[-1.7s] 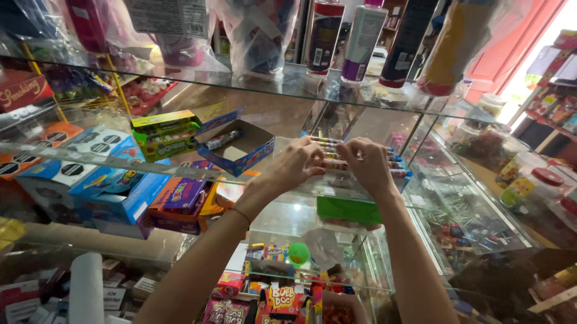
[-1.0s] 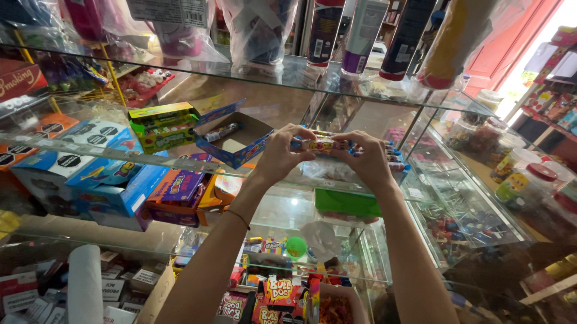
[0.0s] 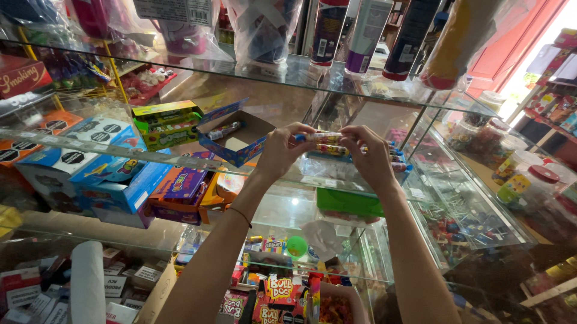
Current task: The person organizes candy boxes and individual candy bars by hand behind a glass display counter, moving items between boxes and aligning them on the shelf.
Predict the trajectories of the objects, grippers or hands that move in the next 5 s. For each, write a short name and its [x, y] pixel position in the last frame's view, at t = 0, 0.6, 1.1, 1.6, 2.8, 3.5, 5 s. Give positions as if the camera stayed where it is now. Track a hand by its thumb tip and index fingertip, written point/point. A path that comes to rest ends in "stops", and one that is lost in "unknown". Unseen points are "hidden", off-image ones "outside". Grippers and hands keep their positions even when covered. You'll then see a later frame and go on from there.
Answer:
candy roll with blue ends: [325, 138] [323, 141] [234, 124] [236, 132] stops
candy roll with blue ends: [332, 149] [332, 149] [332, 149] [332, 149] [328, 148] [323, 147] [325, 140]
left hand: [319, 147]/[315, 132] [325, 151]/[324, 136] [230, 126]/[219, 125] [220, 129]/[223, 134] [321, 158]/[323, 144] [310, 145]/[313, 139] [311, 145]/[313, 134]
right hand: [339, 139]/[341, 131] [339, 138]/[335, 137] [340, 136]/[337, 131] [336, 140]/[337, 135] [332, 158]/[336, 150] [332, 158]/[333, 142] [335, 147]/[339, 133]

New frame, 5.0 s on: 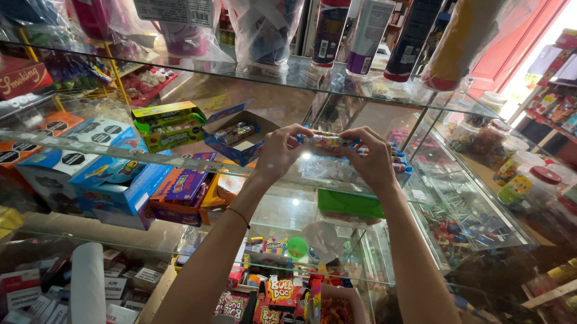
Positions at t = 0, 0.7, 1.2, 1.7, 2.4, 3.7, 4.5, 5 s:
candy roll with blue ends: [325, 141] [328, 143] [265, 123] [248, 136] [244, 139] stops
left hand: [312, 147]/[313, 135] [323, 149]/[324, 139] [256, 128]/[252, 122] [237, 131]/[237, 130] [315, 151]/[320, 142] [316, 141]/[313, 129] [323, 143]/[316, 128] [324, 146]/[319, 132]
right hand: [335, 148]/[340, 135] [334, 145]/[336, 134] [346, 135]/[342, 129] [344, 137]/[343, 135] [338, 152]/[343, 141] [341, 147]/[343, 133] [339, 143]/[343, 131] [337, 143]/[340, 132]

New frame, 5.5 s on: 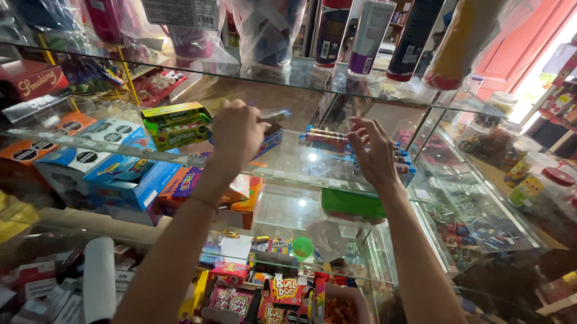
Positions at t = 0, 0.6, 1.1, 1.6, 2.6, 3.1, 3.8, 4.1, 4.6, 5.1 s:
candy roll with blue ends: [270, 117] [256, 136] hidden hidden hidden hidden hidden hidden hidden hidden
candy roll with blue ends: [326, 140] [326, 140] [327, 143] [323, 147] [322, 139] [323, 136] [326, 137] [268, 120] [258, 136] [257, 134]
left hand: [266, 125]/[256, 121] [244, 126]/[245, 124] [294, 141]/[293, 136] [314, 152]/[316, 143] [313, 142]/[314, 130] [308, 131]/[311, 130] [317, 142]/[322, 137] [262, 126]/[256, 127] [257, 142]/[264, 140] [252, 143]/[259, 145]
right hand: [348, 133]/[351, 118] [342, 141]/[344, 133] [339, 152]/[342, 137] [337, 152]/[339, 142] [338, 147]/[339, 134] [336, 146]/[340, 132] [334, 141]/[337, 126] [339, 140]/[346, 122] [339, 139]/[344, 128] [341, 145]/[343, 131]

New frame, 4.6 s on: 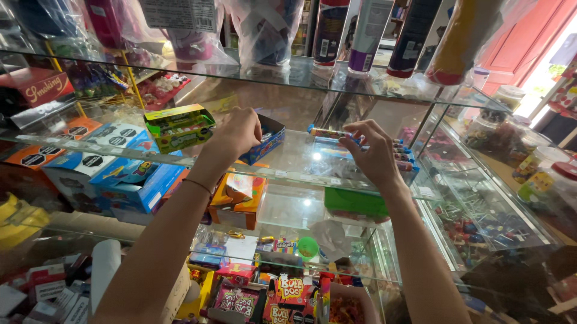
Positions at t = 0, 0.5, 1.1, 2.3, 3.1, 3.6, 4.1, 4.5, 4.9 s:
candy roll with blue ends: [331, 133] [331, 134] [333, 136] [321, 143] [325, 141] [325, 139] [321, 142] [292, 124] [239, 124]
left hand: [258, 143]/[264, 142] [253, 144]/[259, 146] [317, 144]/[323, 140] [307, 143]/[306, 135] [312, 143]/[308, 139] [307, 147]/[308, 134] [315, 152]/[313, 137] [283, 135]/[285, 127] [232, 124]/[227, 122]
right hand: [339, 139]/[344, 127] [341, 144]/[343, 131] [340, 150]/[346, 129] [337, 159]/[334, 141] [338, 145]/[339, 133] [338, 144]/[341, 131] [337, 144]/[339, 132] [335, 145]/[343, 124] [335, 146]/[342, 126]

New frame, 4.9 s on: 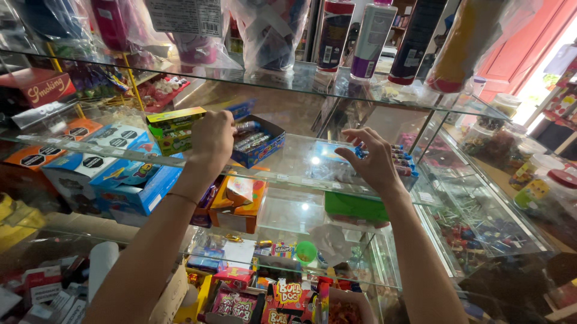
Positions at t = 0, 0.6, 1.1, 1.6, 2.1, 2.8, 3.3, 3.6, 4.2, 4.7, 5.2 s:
candy roll with blue ends: hidden hidden hidden [371, 166] [357, 165] [330, 147] [329, 145] [329, 145] [329, 144] [330, 144] [274, 121]
left hand: [234, 127]/[229, 125] [229, 130]/[231, 130] [227, 130]/[234, 133] [367, 165]/[367, 160] [341, 172]/[336, 167] [315, 140]/[313, 143] [320, 151]/[316, 139] [318, 144]/[316, 141] [317, 138]/[316, 142] [324, 151]/[319, 142] [269, 130]/[265, 123]
right hand: [336, 151]/[344, 132] [340, 148]/[345, 135] [359, 131]/[358, 131] [396, 122]/[382, 127] [388, 125]/[374, 130] [336, 156]/[341, 139] [338, 152]/[342, 139] [338, 156]/[343, 137] [338, 152]/[342, 138] [338, 149]/[340, 138] [348, 138]/[346, 128]

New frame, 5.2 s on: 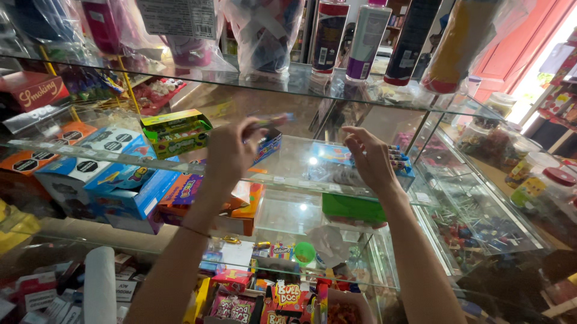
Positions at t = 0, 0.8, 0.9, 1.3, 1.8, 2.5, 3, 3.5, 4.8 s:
candy roll with blue ends: [270, 122] [244, 134] stops
candy roll with blue ends: hidden hidden hidden hidden [359, 162] [333, 154] [329, 153] [327, 148] [329, 143]
left hand: [266, 132]/[261, 125] [233, 131]/[233, 137] [231, 132]/[233, 139] [259, 137]/[263, 138] [353, 175]/[347, 162] [315, 158]/[313, 152] [313, 160]/[314, 149] [306, 154]/[311, 145] [316, 147]/[312, 142]
right hand: [345, 139]/[342, 129] [351, 134]/[349, 136] [364, 133]/[365, 138] [358, 139]/[365, 150] [353, 142]/[354, 142] [344, 155]/[349, 145] [337, 160]/[342, 148] [340, 159]/[340, 144] [340, 150]/[345, 137]

